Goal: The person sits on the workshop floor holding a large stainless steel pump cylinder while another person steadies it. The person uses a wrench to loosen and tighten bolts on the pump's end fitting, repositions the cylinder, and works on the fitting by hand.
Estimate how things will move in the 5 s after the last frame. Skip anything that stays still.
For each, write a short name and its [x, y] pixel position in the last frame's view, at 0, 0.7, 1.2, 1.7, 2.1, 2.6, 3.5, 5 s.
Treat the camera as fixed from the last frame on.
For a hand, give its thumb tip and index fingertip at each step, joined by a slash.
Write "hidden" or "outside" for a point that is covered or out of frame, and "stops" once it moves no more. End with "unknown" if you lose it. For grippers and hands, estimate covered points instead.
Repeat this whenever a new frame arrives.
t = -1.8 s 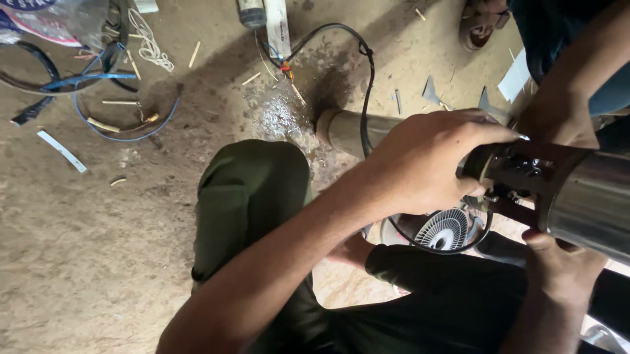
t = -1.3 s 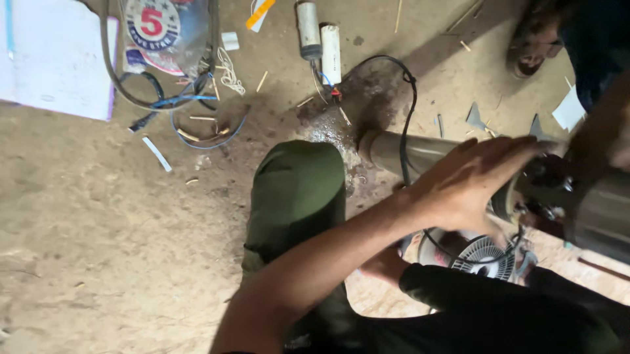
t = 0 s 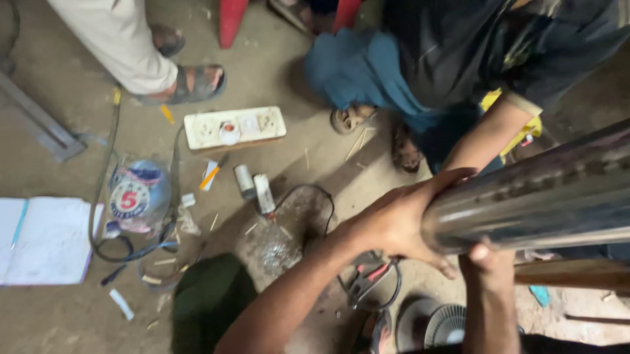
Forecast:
stainless steel pump cylinder: [532, 197] [501, 215] [493, 253] [485, 253] [510, 238] [502, 252] [446, 229] [346, 237]
left hand: [447, 274]/[459, 160] [486, 279]/[488, 179] [489, 292]/[482, 203] [492, 292]/[478, 200] [512, 298]/[510, 187] [513, 295]/[512, 184] [405, 246]/[410, 210] [410, 239]/[416, 222]
right hand: [477, 252]/[480, 201] [506, 248]/[510, 194] [501, 278]/[509, 231] [496, 274]/[499, 225] [511, 271]/[512, 214] [497, 262]/[500, 211] [474, 248]/[478, 209] [427, 272]/[428, 242]

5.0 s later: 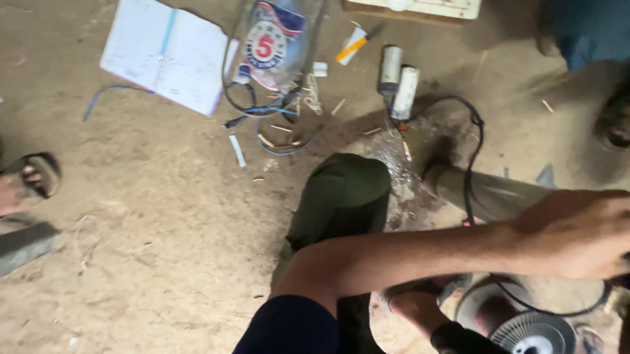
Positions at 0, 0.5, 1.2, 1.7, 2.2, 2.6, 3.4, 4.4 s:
stainless steel pump cylinder: [502, 199] [565, 223] outside [544, 216] [540, 218] [535, 214] outside outside

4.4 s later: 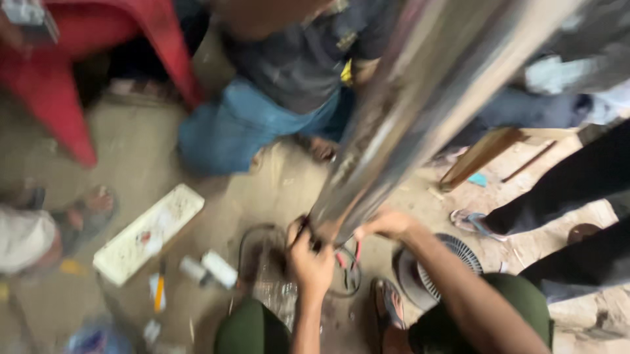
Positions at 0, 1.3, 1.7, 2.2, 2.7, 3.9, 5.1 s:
stainless steel pump cylinder: [404, 118] [168, 181] [164, 254] [258, 261] [236, 258] [258, 151] [243, 127]
small steel wrench: hidden [407, 162] [407, 162] [388, 199] hidden [340, 211] [340, 211]
left hand: [325, 235]/[313, 217] [271, 266]/[272, 257] [283, 265]/[269, 254] [280, 264]/[263, 260] [282, 265]/[268, 257] [288, 228]/[268, 212] [288, 247]/[282, 230]
right hand: [360, 238]/[344, 217] [347, 197]/[339, 175] [346, 244]/[337, 232] [358, 205]/[352, 202] [328, 242]/[306, 233] [307, 201]/[318, 201] [312, 222]/[307, 214]

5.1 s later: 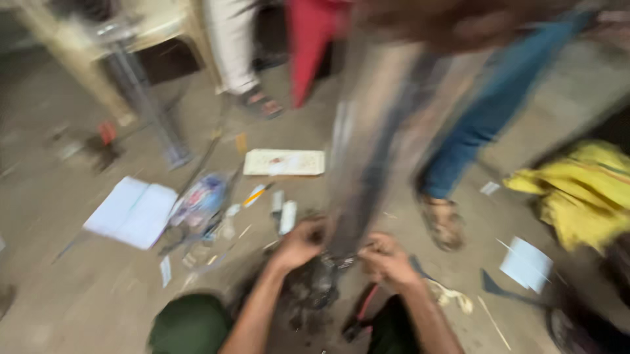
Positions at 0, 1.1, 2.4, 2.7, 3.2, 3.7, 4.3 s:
stainless steel pump cylinder: [379, 138] [277, 129] [313, 149] [332, 158] [350, 169] [390, 168] [393, 159]
left hand: [327, 243]/[335, 229] [298, 239]/[295, 240] [310, 252]/[311, 254] [307, 252]/[308, 250] [321, 245]/[326, 236] [329, 240]/[330, 226] [332, 235]/[329, 225]
right hand: [364, 251]/[368, 243] [341, 248]/[340, 246] [353, 256]/[346, 253] [355, 257]/[354, 258] [353, 259]/[350, 244] [358, 253]/[351, 245] [363, 248]/[359, 247]

